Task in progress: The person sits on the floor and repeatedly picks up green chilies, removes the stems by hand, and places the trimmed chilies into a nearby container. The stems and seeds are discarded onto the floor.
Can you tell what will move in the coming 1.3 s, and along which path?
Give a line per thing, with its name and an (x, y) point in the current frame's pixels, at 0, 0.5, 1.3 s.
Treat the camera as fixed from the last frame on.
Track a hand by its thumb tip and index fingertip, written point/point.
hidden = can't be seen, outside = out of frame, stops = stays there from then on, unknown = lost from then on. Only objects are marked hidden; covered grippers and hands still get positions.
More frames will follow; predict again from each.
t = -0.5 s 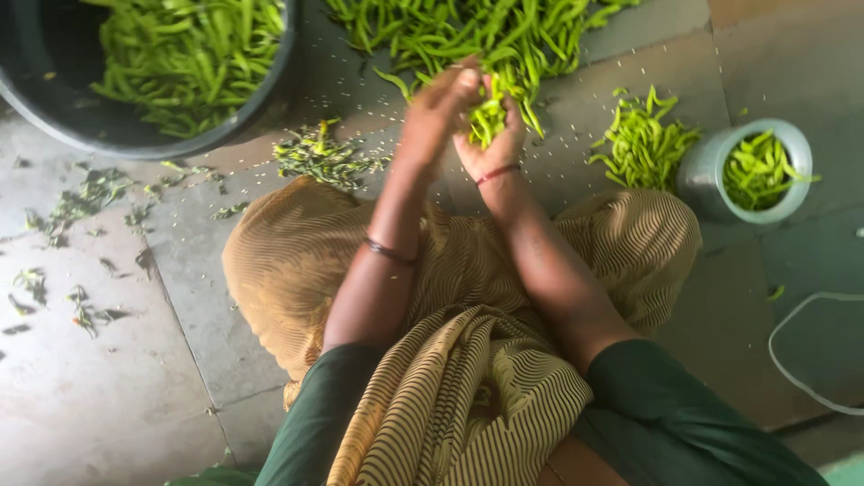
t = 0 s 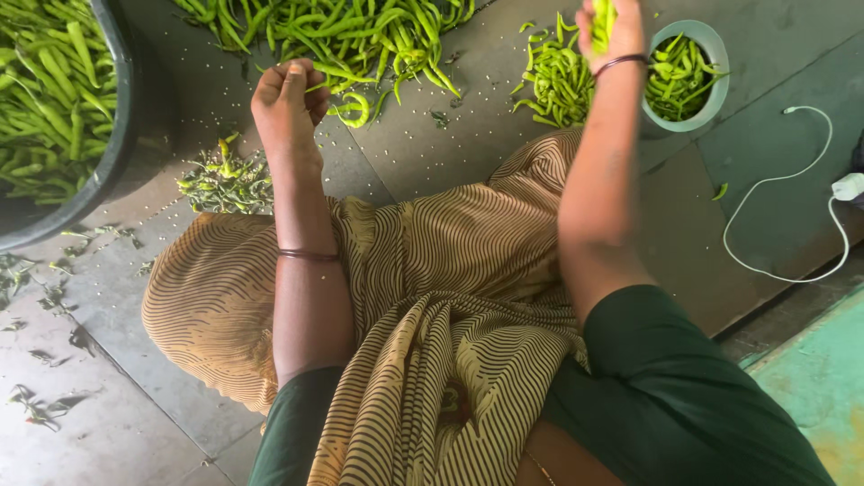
left hand: (294, 65)/(307, 64) (315, 72)/(325, 72) (325, 115)/(326, 109)
right hand: outside (469, 41)/(464, 29) (442, 50)/(439, 40)

